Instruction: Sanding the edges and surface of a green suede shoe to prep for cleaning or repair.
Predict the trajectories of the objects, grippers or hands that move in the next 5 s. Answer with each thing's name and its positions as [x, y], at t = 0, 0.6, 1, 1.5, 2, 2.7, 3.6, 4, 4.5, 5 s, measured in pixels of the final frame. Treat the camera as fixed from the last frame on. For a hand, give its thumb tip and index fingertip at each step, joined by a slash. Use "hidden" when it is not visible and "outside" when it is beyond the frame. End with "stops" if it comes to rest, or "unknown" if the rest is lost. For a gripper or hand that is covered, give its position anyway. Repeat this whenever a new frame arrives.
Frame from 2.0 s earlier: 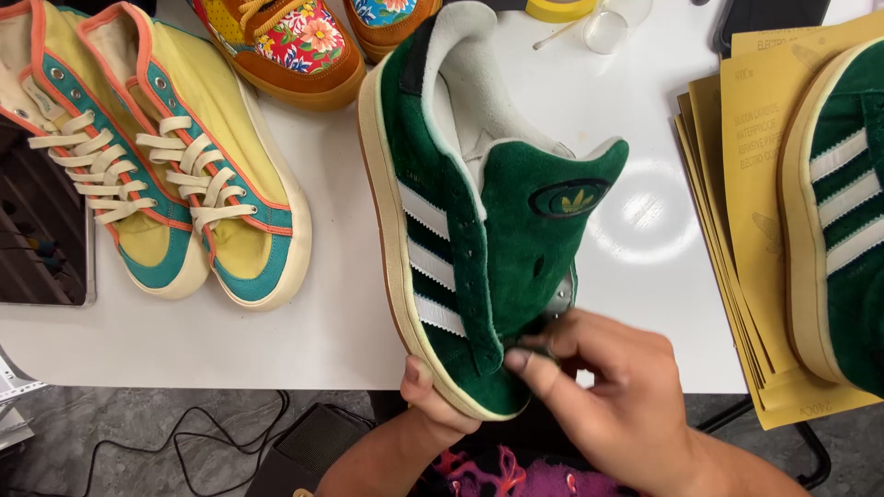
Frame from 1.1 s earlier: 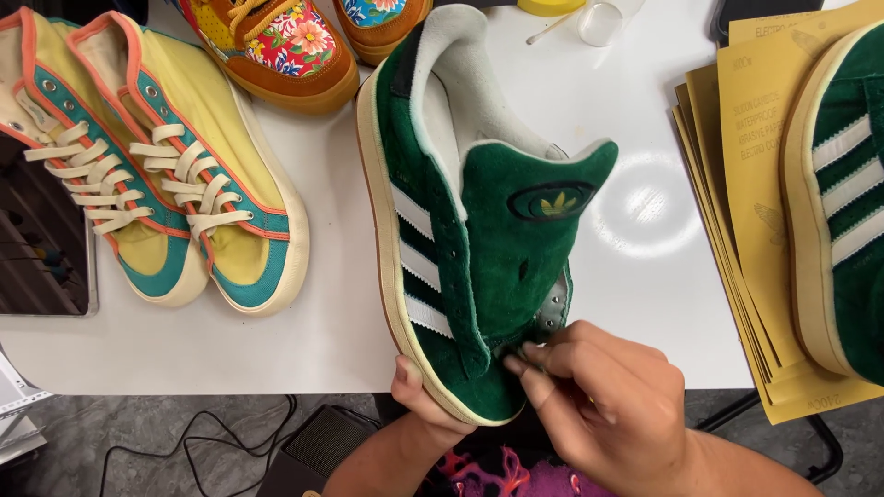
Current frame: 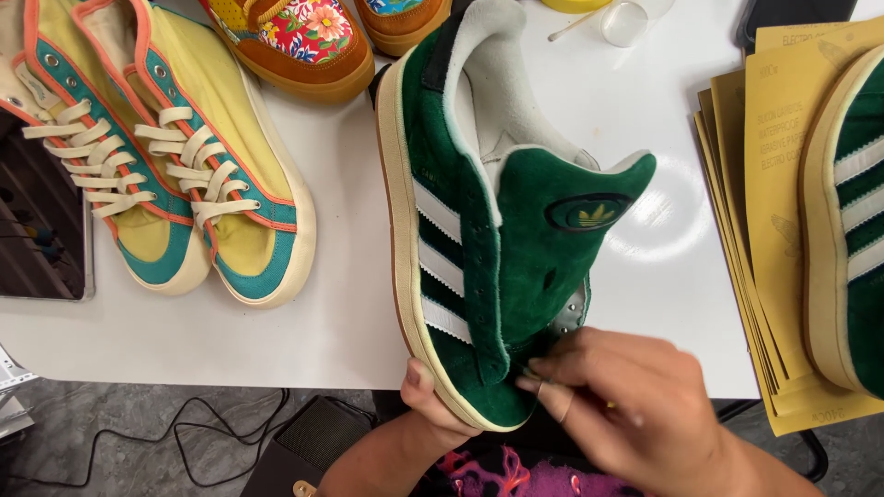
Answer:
green suede sneaker with white stripes: [497, 224] [495, 221] [499, 226] [497, 223] [485, 223] [494, 226] [491, 224] [475, 222] stops
small folded piece of dark sandpaper: [533, 376] [537, 368] [533, 382] [565, 364] [559, 393] [534, 365] [534, 361] [567, 378] [527, 386] [568, 390]
left hand: [427, 365]/[495, 322] [413, 333]/[458, 333] [408, 332]/[489, 324] [475, 330]/[455, 336] [439, 319]/[459, 334] [433, 329]/[495, 334] [410, 331]/[465, 324] [420, 332]/[468, 342] [436, 329]/[485, 330] [423, 328]/[493, 339]
right hand: [536, 385]/[540, 371] [542, 373]/[548, 368] [534, 391]/[540, 381] [567, 367]/[574, 350] [562, 410]/[573, 394] [542, 372]/[536, 355] [546, 368]/[538, 352] [570, 387]/[584, 365] [522, 429]/[535, 379] [559, 399]/[566, 393]

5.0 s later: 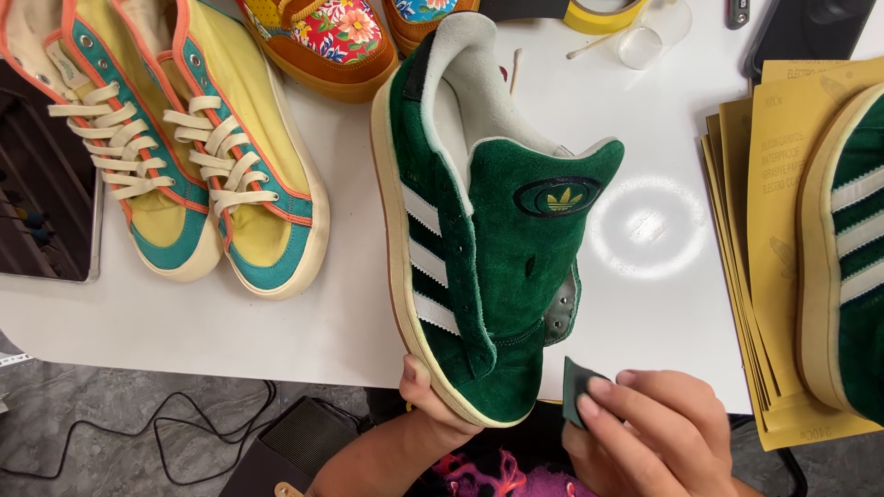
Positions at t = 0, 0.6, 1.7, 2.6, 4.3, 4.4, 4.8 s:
green suede sneaker with white stripes: [483, 226] [455, 229] [471, 235] [473, 230] [475, 227] stops
small folded piece of dark sandpaper: [580, 392] [526, 368] [522, 382] [532, 399] [498, 437] [514, 401] [507, 432]
left hand: [428, 329]/[499, 343] [442, 333]/[445, 348] [425, 330]/[488, 346] [417, 352]/[480, 327] [493, 355]/[468, 343] [506, 361]/[488, 346] [491, 349]/[476, 344]
right hand: [570, 402]/[579, 394] [535, 377]/[538, 357] [533, 398]/[524, 373] [536, 404]/[539, 385] [521, 413]/[508, 394] [528, 400]/[516, 382] [522, 423]/[508, 393]

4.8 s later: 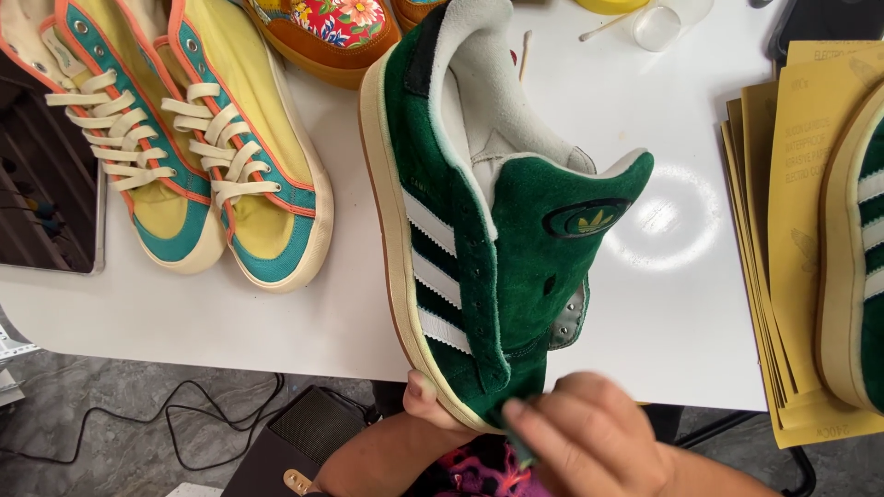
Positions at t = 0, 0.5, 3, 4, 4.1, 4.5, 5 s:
green suede sneaker with white stripes: [489, 221] [485, 223] [500, 228] [481, 217] [486, 216] [485, 230] [464, 212]
small folded piece of dark sandpaper: [518, 435] [524, 421] [535, 411] [555, 402] [543, 445] [544, 454] [561, 440]
left hand: [498, 346]/[483, 340] [505, 370]/[484, 352] [498, 350]/[459, 342] [442, 369]/[474, 328] [443, 369]/[470, 332] [420, 352]/[456, 310] [446, 359]/[515, 323]
right hand: [532, 424]/[520, 395] [537, 409]/[526, 389] [546, 403]/[535, 387] [570, 410]/[557, 382] [557, 422]/[549, 404] [549, 421]/[542, 418] [571, 436]/[561, 410]

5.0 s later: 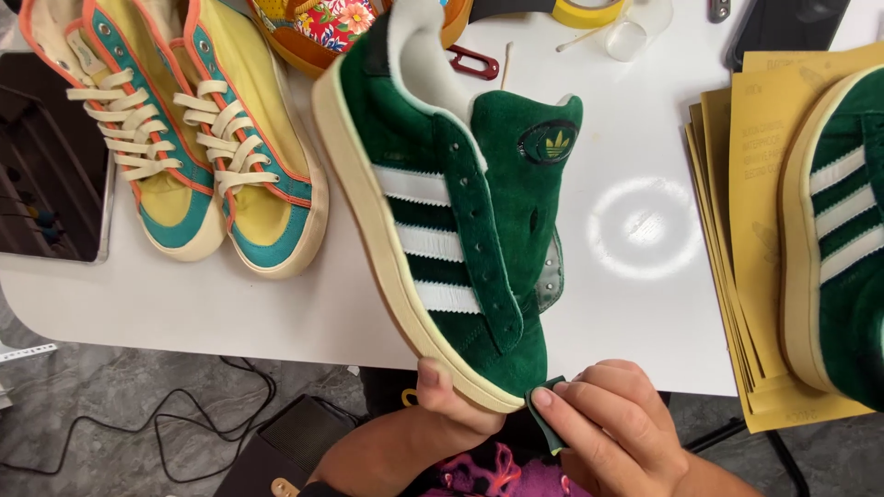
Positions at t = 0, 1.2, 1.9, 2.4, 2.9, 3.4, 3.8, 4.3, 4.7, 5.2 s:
green suede sneaker with white stripes: [459, 210] [464, 214] [490, 223] [501, 227] [494, 219] [470, 203] [468, 194] [483, 203] [507, 213] [515, 213]
small folded piece of dark sandpaper: [547, 416] [569, 385] [538, 382] [561, 393] [556, 391] [560, 382] [553, 376] [562, 392] [572, 392] [551, 409]
left hand: [440, 348]/[508, 318] [395, 335]/[439, 282] [424, 329]/[502, 295] [424, 323]/[503, 300] [428, 327]/[503, 308] [439, 349]/[503, 320] [445, 353]/[502, 309] [426, 336]/[487, 302] [451, 346]/[430, 290] [421, 320]/[468, 273]
right hand: [558, 414]/[546, 383] [555, 390]/[561, 395] [542, 394]/[532, 370] [542, 395]/[543, 378] [533, 392]/[542, 375] [540, 386]/[546, 367] [536, 378]/[540, 360] [542, 385]/[548, 371] [568, 394]/[571, 371] [542, 408]/[542, 382]

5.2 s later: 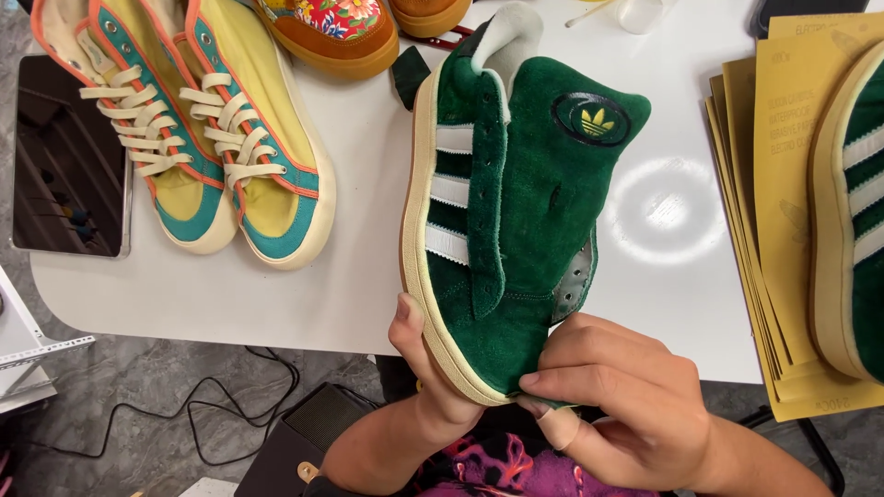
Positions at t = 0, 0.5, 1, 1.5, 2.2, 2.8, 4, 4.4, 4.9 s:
green suede sneaker with white stripes: [511, 210] [499, 216] [481, 208] [483, 211] [485, 212] [475, 208] [516, 225] [510, 229] [501, 226]
small folded piece of dark sandpaper: [544, 403] [555, 420] [551, 396] [540, 373] [533, 397] [551, 376] [542, 412] [511, 404] [538, 401]
left hand: [419, 318]/[467, 271] [437, 336]/[452, 302] [423, 325]/[506, 313] [415, 340]/[505, 295] [429, 348]/[504, 294] [449, 364]/[501, 301] [516, 363]/[417, 310] [408, 326]/[464, 278] [411, 328]/[463, 281]
right hand: [535, 402]/[534, 376] [513, 424]/[529, 386] [521, 393]/[528, 376] [529, 381]/[528, 369] [521, 389]/[523, 375] [528, 373]/[526, 364] [540, 413]/[535, 383] [522, 410]/[514, 381] [524, 400]/[516, 379]

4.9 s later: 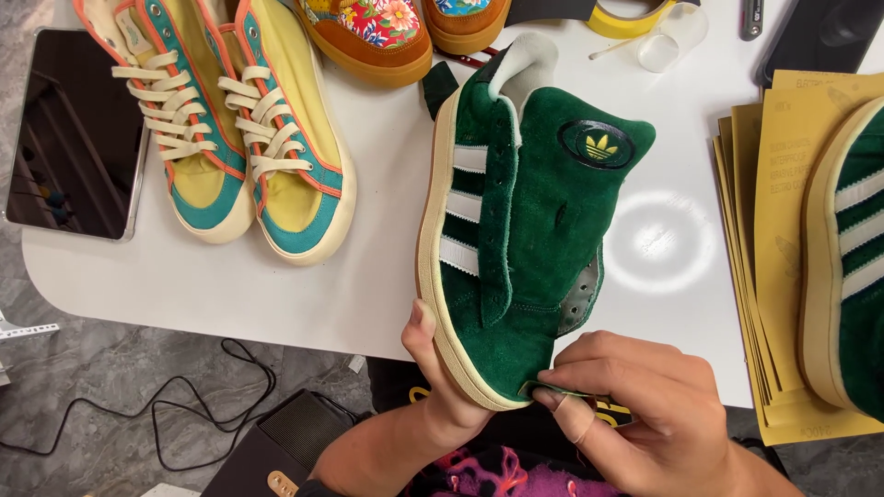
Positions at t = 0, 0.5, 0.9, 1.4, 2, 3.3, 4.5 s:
green suede sneaker with white stripes: [525, 228] [528, 226] [532, 226] [531, 223] [515, 227] [506, 228] [515, 235]
small folded piece of dark sandpaper: [566, 395] [576, 393] [559, 400] [559, 389] [576, 405] [552, 434] [558, 435]
left hand: [429, 321]/[481, 280] [421, 324]/[490, 281] [442, 338]/[471, 288] [437, 325]/[487, 275] [444, 343]/[477, 300] [442, 335]/[484, 293] [435, 342]/[473, 294]
right hand: [551, 394]/[546, 372] [567, 400]/[563, 381] [560, 396]/[556, 374] [556, 392]/[551, 372] [577, 402]/[576, 373] [549, 433]/[553, 392] [542, 430]/[544, 393]

